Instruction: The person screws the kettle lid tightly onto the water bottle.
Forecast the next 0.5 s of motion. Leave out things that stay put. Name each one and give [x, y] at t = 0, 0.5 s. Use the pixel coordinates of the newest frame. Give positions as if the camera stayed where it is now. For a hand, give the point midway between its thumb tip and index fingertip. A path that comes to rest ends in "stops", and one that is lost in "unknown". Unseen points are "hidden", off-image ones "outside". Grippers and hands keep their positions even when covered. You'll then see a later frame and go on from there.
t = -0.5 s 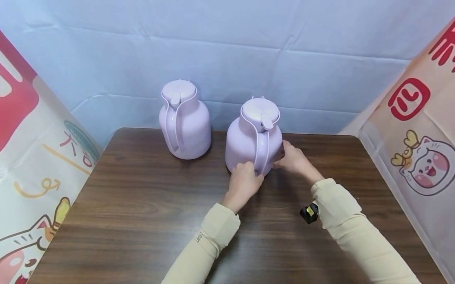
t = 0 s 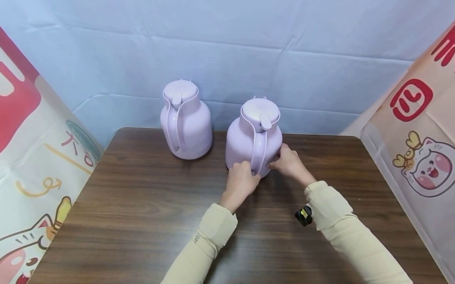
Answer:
left hand: [259, 175] [251, 171]

